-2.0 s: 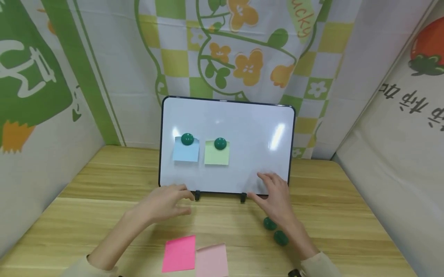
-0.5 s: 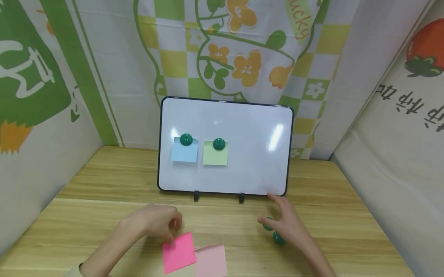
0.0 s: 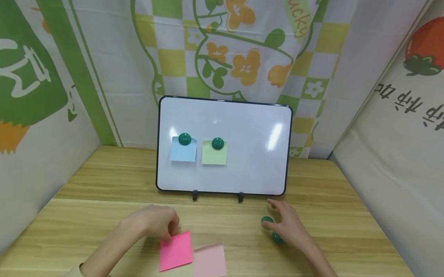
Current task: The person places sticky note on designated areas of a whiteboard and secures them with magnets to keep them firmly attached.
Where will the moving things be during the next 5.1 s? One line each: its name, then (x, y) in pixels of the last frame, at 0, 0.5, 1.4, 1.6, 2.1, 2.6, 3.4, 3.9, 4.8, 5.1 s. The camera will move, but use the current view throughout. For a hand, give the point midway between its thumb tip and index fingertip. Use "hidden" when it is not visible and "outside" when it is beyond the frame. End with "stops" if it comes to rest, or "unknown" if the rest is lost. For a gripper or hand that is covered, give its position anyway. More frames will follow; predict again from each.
bright pink sticky note: (176, 252) (166, 255) (165, 254) (167, 253) (171, 246) (179, 236) (203, 211) (214, 198) (231, 174) (237, 165)
left hand: (163, 236) (163, 235) (162, 234) (163, 233) (165, 227) (173, 218) (194, 197) (206, 186) (221, 162) (227, 153)
right hand: (257, 209) (259, 215) (257, 220) stops

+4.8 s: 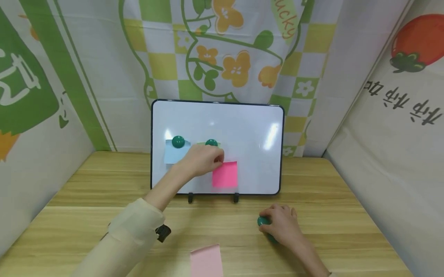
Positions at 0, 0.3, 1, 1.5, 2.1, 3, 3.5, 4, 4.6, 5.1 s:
bright pink sticky note: (225, 175) (231, 166) (235, 157) (235, 156) (234, 156) (234, 156) (233, 155) (233, 156) (231, 156) (229, 157)
round green magnet: (263, 222) (263, 222) (264, 221) (263, 219) (260, 208) (251, 171) (247, 160) (243, 154) (239, 149) (235, 146)
left hand: (215, 163) (220, 154) (225, 146) (226, 145) (225, 145) (223, 144) (222, 144) (222, 142) stops
right hand: (252, 220) (252, 220) (252, 219) (252, 216) (251, 206) (241, 170) (237, 160) (234, 153) (229, 147) (226, 145)

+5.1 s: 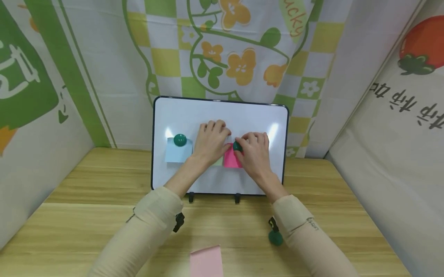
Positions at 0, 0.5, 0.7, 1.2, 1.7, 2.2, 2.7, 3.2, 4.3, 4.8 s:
left hand: (224, 139) (224, 139) (224, 139) (222, 147) (218, 157) (211, 168) (211, 183) (209, 197) (207, 222) (202, 238)
right hand: (229, 145) (229, 145) (230, 146) (235, 155) (238, 164) (243, 173) (248, 182) (251, 189) (258, 211) (263, 224)

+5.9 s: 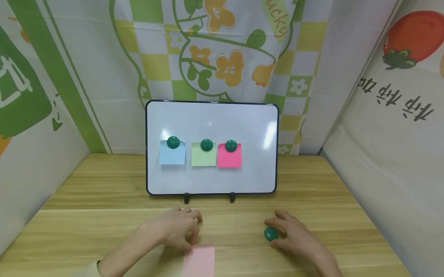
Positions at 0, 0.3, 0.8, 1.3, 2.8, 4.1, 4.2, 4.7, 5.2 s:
pale pink sticky note: (199, 262) (195, 263) (194, 261) (210, 240) (246, 189) (256, 160) (256, 159) stops
left hand: (185, 246) (185, 245) (185, 243) (197, 223) (228, 179) (239, 149) (239, 148) (240, 146) (241, 145)

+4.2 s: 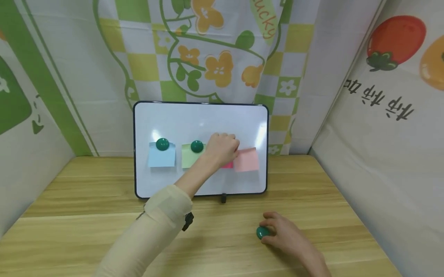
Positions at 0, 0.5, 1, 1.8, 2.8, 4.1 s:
round green magnet: (262, 232) (263, 233) (264, 231) (257, 197) (251, 172) (246, 147)
right hand: (253, 230) (254, 230) (254, 229) (249, 196) (243, 172) (239, 147)

